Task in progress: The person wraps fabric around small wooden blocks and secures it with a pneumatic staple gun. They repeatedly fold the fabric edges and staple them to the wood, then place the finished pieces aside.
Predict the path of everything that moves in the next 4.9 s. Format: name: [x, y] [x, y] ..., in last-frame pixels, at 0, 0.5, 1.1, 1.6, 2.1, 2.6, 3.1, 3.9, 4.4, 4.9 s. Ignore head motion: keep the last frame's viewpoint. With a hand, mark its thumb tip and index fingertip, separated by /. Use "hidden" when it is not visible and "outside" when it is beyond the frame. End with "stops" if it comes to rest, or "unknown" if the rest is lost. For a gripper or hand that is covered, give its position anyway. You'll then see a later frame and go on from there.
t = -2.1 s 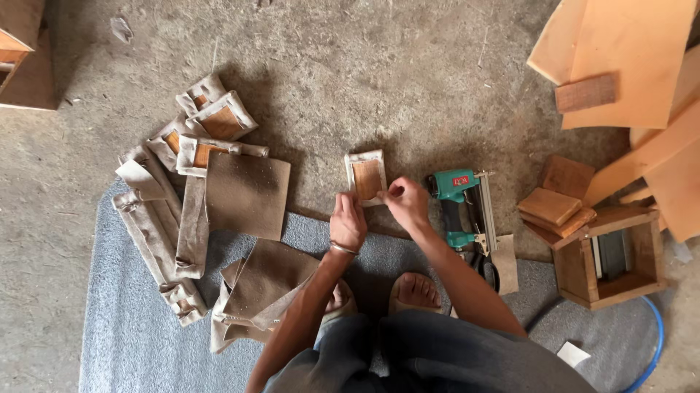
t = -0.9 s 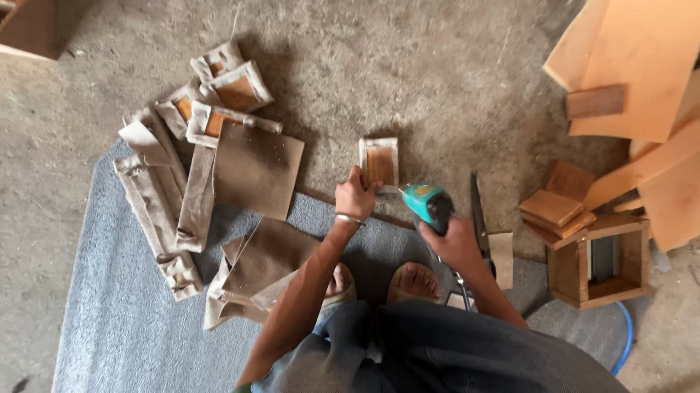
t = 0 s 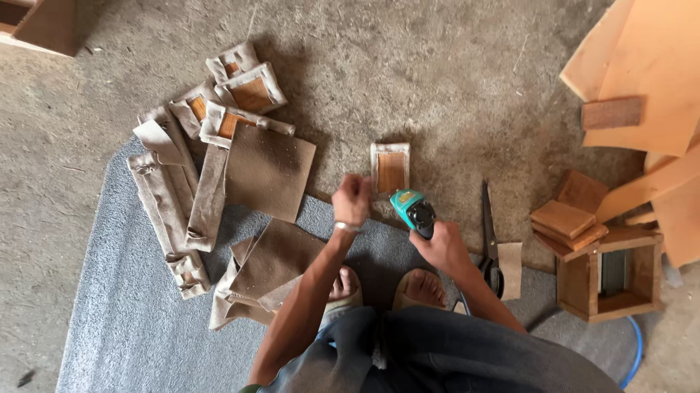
green pneumatic staple gun: [415, 213] [413, 217] [438, 264] [441, 267] [441, 267] [441, 267] [441, 267] [441, 267] [428, 245] [391, 173]
fabric-edged wooden block: [390, 170] [390, 170] [257, 116] [262, 152] stops
brown fabric piece: [269, 171] [269, 171] [269, 171] [310, 182] [389, 177] [374, 172] [378, 173] [384, 185] [372, 182] [365, 180]
small wooden block: [562, 218] [562, 218] [562, 218] [562, 218] [557, 208] [374, 175] [367, 176] [371, 182] stops
left hand: [366, 176]/[365, 183] [335, 175]/[337, 173] [285, 160]/[262, 145] [282, 191]/[276, 189] [349, 183]/[338, 171] [342, 176]/[337, 163] [348, 169]/[342, 159] [350, 180]/[351, 174] [351, 206]/[358, 185] [350, 209]/[357, 193]
right hand: [414, 232]/[423, 234] [412, 234]/[421, 232] [426, 279]/[455, 253] [519, 238]/[538, 229] [550, 227]/[583, 200] [395, 176]/[370, 145] [360, 203]/[389, 155] [391, 219]/[413, 181] [421, 267]/[441, 244] [404, 203]/[407, 192]

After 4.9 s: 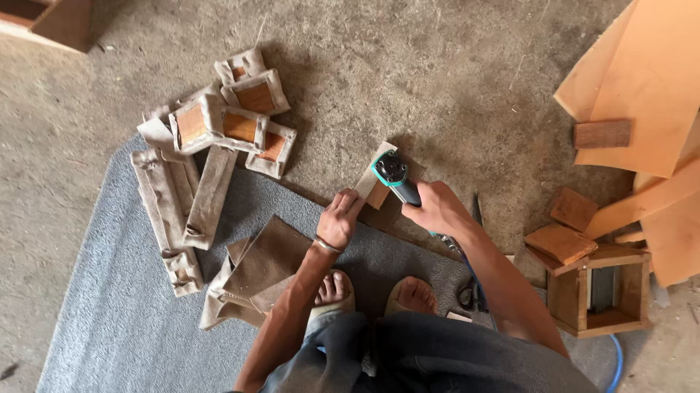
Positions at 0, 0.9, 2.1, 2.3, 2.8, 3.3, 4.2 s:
green pneumatic staple gun: [396, 178] [487, 172] [493, 178] [493, 178] [489, 171] [461, 183] [459, 175]
brown fabric piece: [372, 180] [394, 181] [383, 194] [380, 188] [398, 193] stops
small wooden block: [378, 191] [400, 188] [390, 195] [383, 191] [398, 193] stops
left hand: [354, 211]/[362, 196] [375, 200]/[403, 173] [375, 202]/[388, 188] [382, 202]/[386, 197] [382, 202]/[386, 186] [375, 203]/[385, 189] [383, 218]/[379, 179]
right hand: [407, 208]/[411, 198] [454, 178]/[465, 160] [398, 179]/[396, 177] [389, 194]/[395, 192] [468, 194]/[502, 172] [451, 214]/[454, 203] [454, 203]/[477, 188]

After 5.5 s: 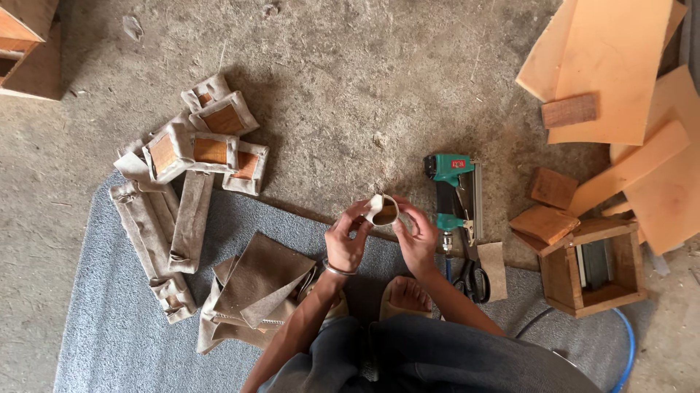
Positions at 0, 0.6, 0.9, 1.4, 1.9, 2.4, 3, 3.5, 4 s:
green pneumatic staple gun: [453, 189] [453, 189] [453, 189] [453, 189] [453, 189] [455, 180] [409, 220] [402, 220] [408, 215]
brown fabric piece: [382, 211] [386, 210] [382, 212] [370, 183] [365, 178] [366, 177] stops
small wooden block: [383, 214] [386, 212] [382, 213] [370, 183] [365, 180] stops
left hand: [369, 222]/[366, 207] [377, 213]/[375, 205] [377, 210]/[370, 211] [370, 208]/[370, 202] [378, 212]/[364, 202] [377, 198]/[367, 194] [374, 197]/[364, 194] [373, 200]/[364, 197] [358, 206]/[354, 200]
right hand: [392, 221]/[396, 206] [397, 214]/[397, 208] [397, 216]/[396, 210] [386, 201]/[390, 200] [381, 200]/[388, 197] [437, 191]/[468, 168] [403, 237]/[415, 238] stops

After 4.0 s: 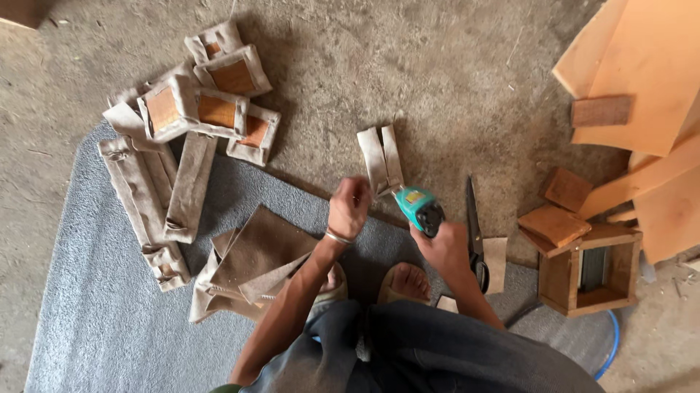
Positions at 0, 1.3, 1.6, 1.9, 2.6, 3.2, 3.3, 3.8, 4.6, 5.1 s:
green pneumatic staple gun: [420, 211] [406, 206] [445, 197] [471, 200] [479, 203] [479, 203] [479, 203] [479, 203] [479, 203] [469, 192]
brown fabric piece: [381, 160] [382, 161] [385, 166] [389, 182] [392, 204] [384, 204] [385, 205] [378, 203] [372, 172] [375, 172]
small wooden block: [382, 164] [383, 165] [386, 169] [389, 182] [392, 204] [384, 204] [385, 205] [378, 203] [372, 172] [375, 172]
left hand: [369, 195]/[365, 188] [362, 167]/[376, 158] [356, 166]/[393, 151] [382, 195]/[388, 173] [382, 212]/[373, 200] [382, 212]/[381, 195] [381, 212]/[382, 197] [383, 207]/[375, 201] [383, 193]/[368, 189] [384, 191]/[370, 179]
right hand: [412, 228]/[426, 234] [404, 227]/[415, 227] [434, 211]/[450, 208] [434, 218]/[461, 194] [404, 214]/[416, 197] [401, 212]/[405, 202] [401, 212]/[405, 202] [398, 207]/[398, 203] [390, 189]/[403, 186] [446, 204]/[481, 186]

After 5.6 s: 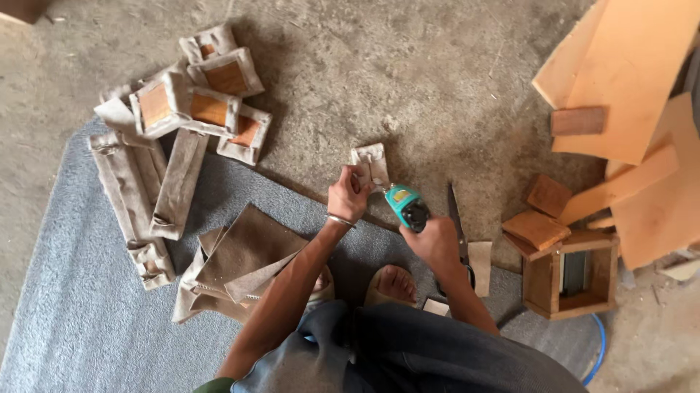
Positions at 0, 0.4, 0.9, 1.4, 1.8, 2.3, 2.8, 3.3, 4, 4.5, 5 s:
green pneumatic staple gun: [407, 207] [402, 197] [399, 203] [421, 207] [411, 243] [423, 250] stops
brown fabric piece: [370, 167] [372, 164] [372, 164] [373, 170] [235, 131] [214, 84] stops
small wooden block: [370, 167] [372, 164] [372, 164] [373, 170] [235, 131] [214, 84] stops
brown fabric piece: [248, 247] [248, 247] [248, 247] [248, 247] [248, 247] [246, 259] [287, 212] [341, 146] [335, 158] stops
narrow reddish wooden block: [577, 121] [577, 121] [577, 121] [577, 121] [577, 121] [500, 157] [430, 189] [373, 153] [348, 154] [341, 163] [333, 174]
left hand: [371, 186]/[359, 174] [368, 184]/[358, 175] [362, 176]/[357, 174] [369, 196]/[356, 150] [284, 152]/[235, 124] [266, 249]/[240, 223] [297, 209]/[290, 186] [340, 163]/[333, 153] [317, 179]/[301, 156] [317, 172]/[307, 159] [320, 181]/[307, 168]
right hand: [405, 227]/[417, 227] [399, 214]/[415, 220] [395, 219]/[409, 223] [409, 224]/[421, 229] [399, 259]/[424, 237] [438, 166]/[452, 148] [434, 199]/[425, 169] [370, 148]/[379, 142] [334, 172]/[362, 133] [354, 186]/[341, 135] [343, 163]/[339, 149]

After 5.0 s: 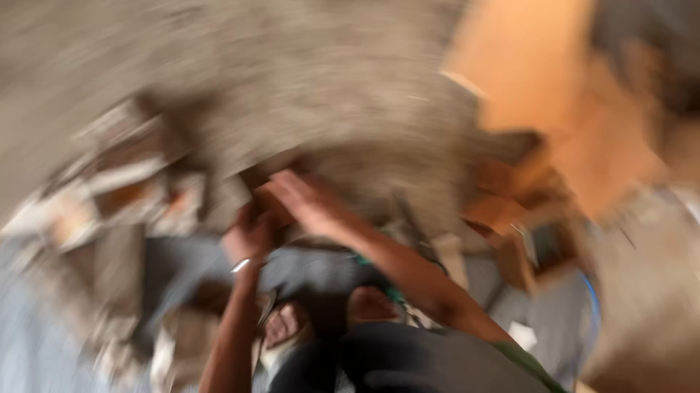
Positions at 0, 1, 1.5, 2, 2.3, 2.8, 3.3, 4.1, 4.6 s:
green pneumatic staple gun: [385, 278] [385, 278] [385, 278] [385, 278] [385, 278] [394, 244] [341, 163] [360, 119] [380, 125]
brown fabric piece: [273, 194] [405, 193] [307, 198] [298, 189] [300, 190] [316, 179] [293, 186] [280, 205] [284, 197]
narrow reddish wooden block: [279, 202] [372, 159] stops
wide wooden block: [494, 212] [519, 199] [333, 198] [301, 196] [301, 194] [318, 178] [311, 185] [292, 196] [308, 190]
left hand: [266, 213]/[251, 202] [341, 215]/[340, 191] [281, 208]/[265, 192] [279, 204]/[269, 188] [281, 202]/[270, 186] [301, 191]/[299, 175] [299, 212]/[299, 186] [324, 222]/[330, 203] [311, 177]/[307, 166]
right hand: [280, 193]/[271, 180] [507, 220]/[534, 193] [342, 188]/[335, 167] [319, 204]/[287, 165] [311, 219]/[288, 169] [382, 273]/[403, 241] [346, 189]/[352, 180] [343, 161]/[347, 136] [307, 165]/[305, 155]

